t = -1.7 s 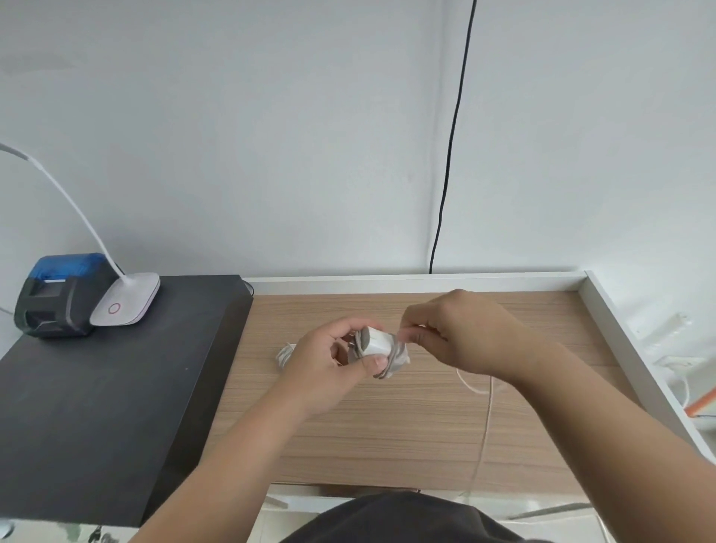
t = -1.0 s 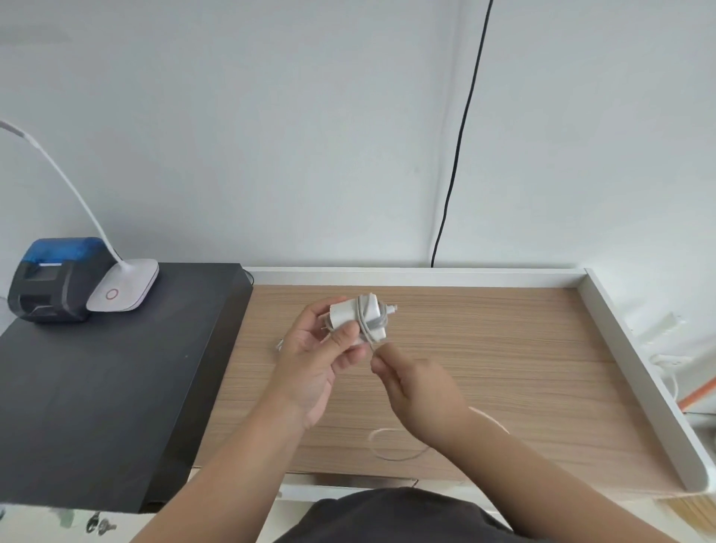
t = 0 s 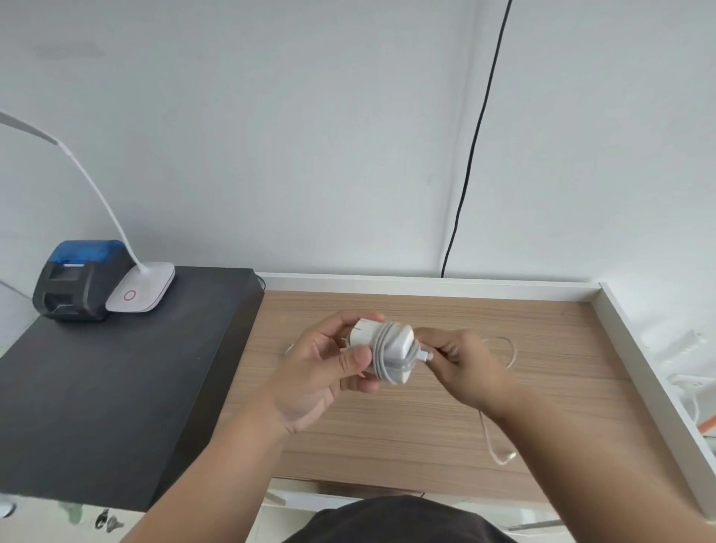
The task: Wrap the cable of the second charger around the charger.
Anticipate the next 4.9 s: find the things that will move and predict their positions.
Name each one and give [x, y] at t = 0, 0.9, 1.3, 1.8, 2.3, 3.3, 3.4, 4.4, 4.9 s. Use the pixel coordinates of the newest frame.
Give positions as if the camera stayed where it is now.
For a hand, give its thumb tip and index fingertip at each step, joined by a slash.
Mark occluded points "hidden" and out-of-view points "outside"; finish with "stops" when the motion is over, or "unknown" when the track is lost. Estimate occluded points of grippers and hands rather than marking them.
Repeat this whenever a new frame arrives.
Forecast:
white charger with grey cable: [386, 350] [379, 348] [386, 378] [378, 326] [355, 294] [377, 327] [380, 327] [359, 340] [355, 351]
left hand: [379, 358]/[385, 324] [391, 362]/[391, 329] [386, 389]/[397, 358] [364, 328]/[386, 310] [345, 291]/[354, 273] [372, 324]/[375, 305] [375, 325]/[378, 305] [355, 340]/[349, 326] [370, 360]/[359, 323]
right hand: [406, 342]/[392, 347] [397, 353]/[396, 357] [406, 349]/[410, 358] [412, 338]/[399, 341] [438, 357]/[415, 359] [396, 364]/[381, 314] [381, 360]/[369, 323] [366, 361]/[353, 381] [383, 362]/[379, 384]

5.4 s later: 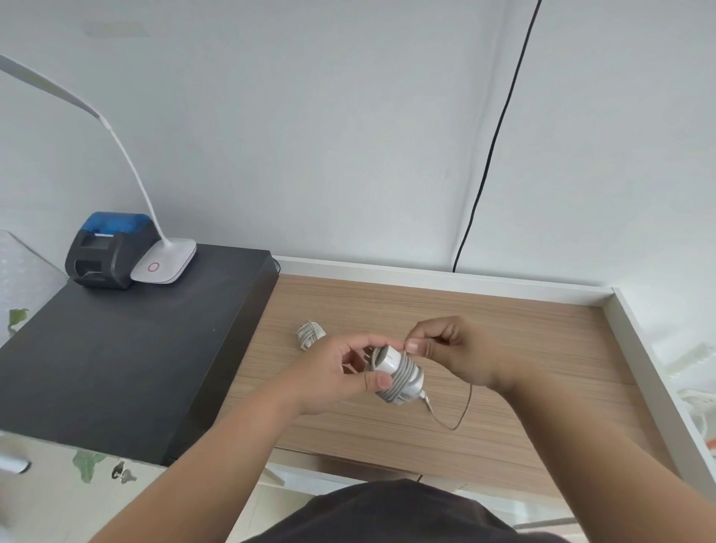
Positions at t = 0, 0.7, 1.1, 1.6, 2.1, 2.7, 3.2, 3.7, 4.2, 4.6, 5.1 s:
white charger with grey cable: [397, 375] [388, 335] [391, 350] [411, 358] [382, 312] [375, 345] [391, 366] [392, 326] [366, 323] [355, 320] [356, 330]
left hand: [394, 378]/[402, 344] [385, 338]/[376, 310] [397, 356]/[395, 324] [398, 359]/[404, 329] [373, 313]/[368, 298] [380, 352]/[379, 323] [382, 371]/[394, 341] [376, 313]/[375, 307] [374, 318]/[365, 296] [366, 339]/[356, 294] [381, 352]/[364, 303]
right hand: [406, 342]/[404, 356] [390, 364]/[385, 368] [409, 337]/[410, 341] [419, 320]/[419, 338] [383, 370]/[379, 378] [393, 343]/[399, 350] [398, 342]/[396, 349] [409, 320]/[407, 322] [387, 323]/[387, 321] [384, 320]/[407, 304] [381, 332]/[376, 323]

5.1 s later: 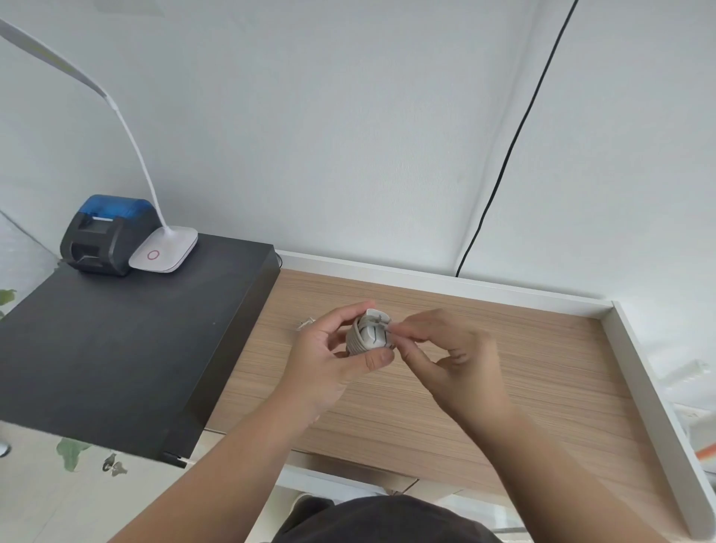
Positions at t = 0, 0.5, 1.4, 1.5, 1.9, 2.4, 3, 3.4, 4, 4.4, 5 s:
white charger with grey cable: [369, 334] [380, 328] [374, 312] [376, 310] [372, 311] [379, 313] [376, 316] [390, 315] [388, 344] [382, 344] [370, 339]
left hand: [394, 357]/[376, 305] [405, 351]/[387, 298] [390, 336]/[372, 291] [388, 333]/[368, 288] [384, 326]/[369, 285] [389, 338]/[382, 285] [391, 305]/[390, 292] [405, 302]/[409, 286] [400, 339]/[406, 321] [390, 339]/[390, 326] [378, 334]/[375, 320]
right hand: [395, 336]/[391, 328] [413, 337]/[405, 334] [406, 317]/[412, 313] [404, 308]/[414, 301] [408, 293]/[425, 281] [411, 307]/[403, 291] [421, 290]/[423, 275] [418, 306]/[412, 296] [417, 337]/[411, 332] [407, 332]/[417, 302] [395, 348]/[409, 315]

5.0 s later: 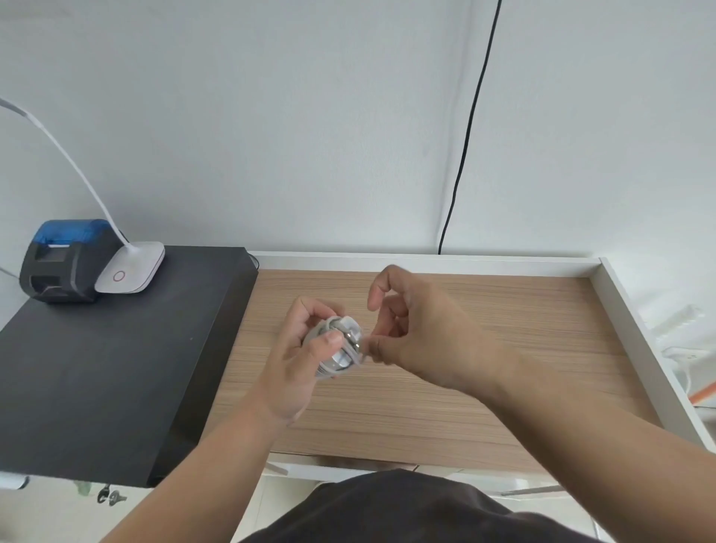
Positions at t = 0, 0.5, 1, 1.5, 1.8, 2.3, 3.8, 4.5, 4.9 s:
white charger with grey cable: [335, 345] [313, 313] [305, 325] [306, 340] [304, 340] [316, 337] [353, 330] [361, 326] [361, 324]
left hand: [341, 338]/[340, 322] [319, 302]/[320, 282] [313, 318]/[312, 293] [317, 329]/[328, 305] [315, 329]/[323, 307] [323, 321]/[330, 309] [360, 313]/[365, 302] [361, 303]/[369, 302] [366, 307]/[368, 299]
right hand: [362, 350]/[370, 314] [335, 331]/[341, 300] [342, 291]/[343, 276] [327, 316]/[322, 314] [321, 311]/[318, 291] [347, 312]/[307, 282] [377, 315]/[368, 258] [382, 325]/[395, 243] [402, 306]/[409, 249]

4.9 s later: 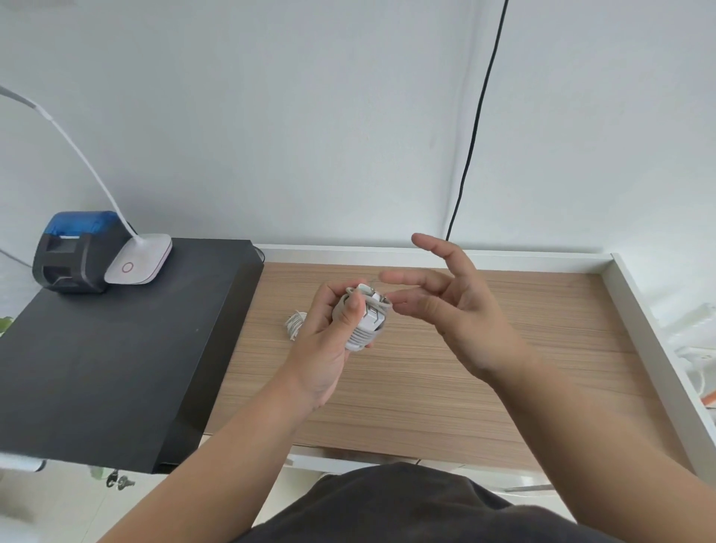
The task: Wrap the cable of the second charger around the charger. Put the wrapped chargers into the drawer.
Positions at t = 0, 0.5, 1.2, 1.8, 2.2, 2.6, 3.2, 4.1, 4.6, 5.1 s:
white charger with grey cable: [361, 317] [350, 361] [330, 377] [331, 386] stops
white drawer with wooden front: [349, 455] [349, 455] [349, 455] [349, 455] [349, 455] [349, 455] [295, 446] [297, 498] [273, 511] [273, 511]
left hand: [366, 300]/[370, 292] [364, 385]/[353, 329] [334, 398]/[336, 355] [296, 433]/[297, 399] [285, 470]/[286, 429] [291, 473]/[297, 480] [277, 451]/[315, 450] outside/[220, 540] [265, 451]/[270, 445] [291, 357]/[274, 311]
right hand: [404, 300]/[412, 242] [389, 346]/[374, 337] [389, 382]/[375, 369] [379, 423]/[376, 400] [371, 435]/[383, 408] [369, 436]/[385, 408] [370, 437]/[382, 407] [370, 447]/[379, 413] [333, 419]/[336, 368] [320, 406]/[325, 367]

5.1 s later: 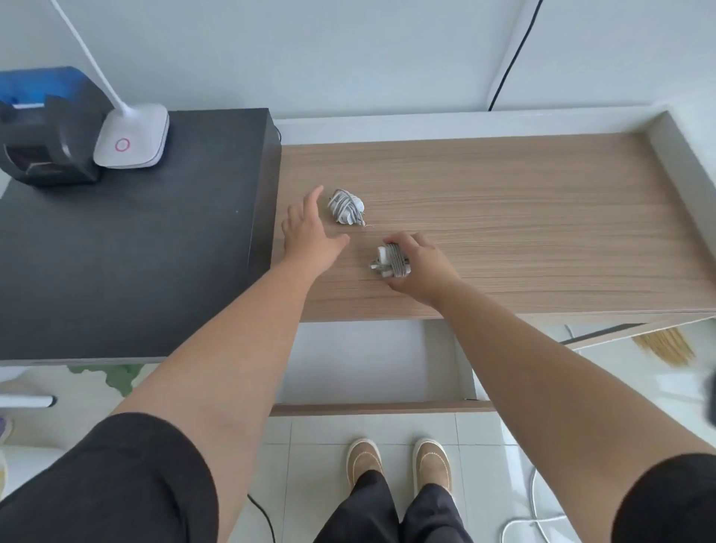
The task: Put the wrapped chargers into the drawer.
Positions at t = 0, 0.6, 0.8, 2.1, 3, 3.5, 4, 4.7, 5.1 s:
white charger with grey cable: [393, 261] [411, 275] [419, 278] [424, 375] [437, 386] [424, 396] stops
small white cable-wrapped charger: [347, 207] [352, 213] [349, 229] [389, 380] [390, 385] [387, 384] [381, 375] [363, 351] [355, 347]
left hand: [347, 236]/[319, 187] [362, 228]/[356, 197] [358, 246]/[356, 218] [380, 394]/[399, 367] [365, 415]/[356, 374] [393, 413]/[385, 362] [386, 398]/[377, 371] [375, 359]/[361, 341] [372, 350]/[353, 338]
right hand: [388, 280]/[386, 242] [399, 293]/[409, 259] [405, 298]/[417, 266] [435, 395]/[426, 361] [434, 391]/[435, 361] [423, 383]/[410, 366] [404, 368]/[405, 378] [396, 358]/[397, 370] [391, 368]/[395, 379]

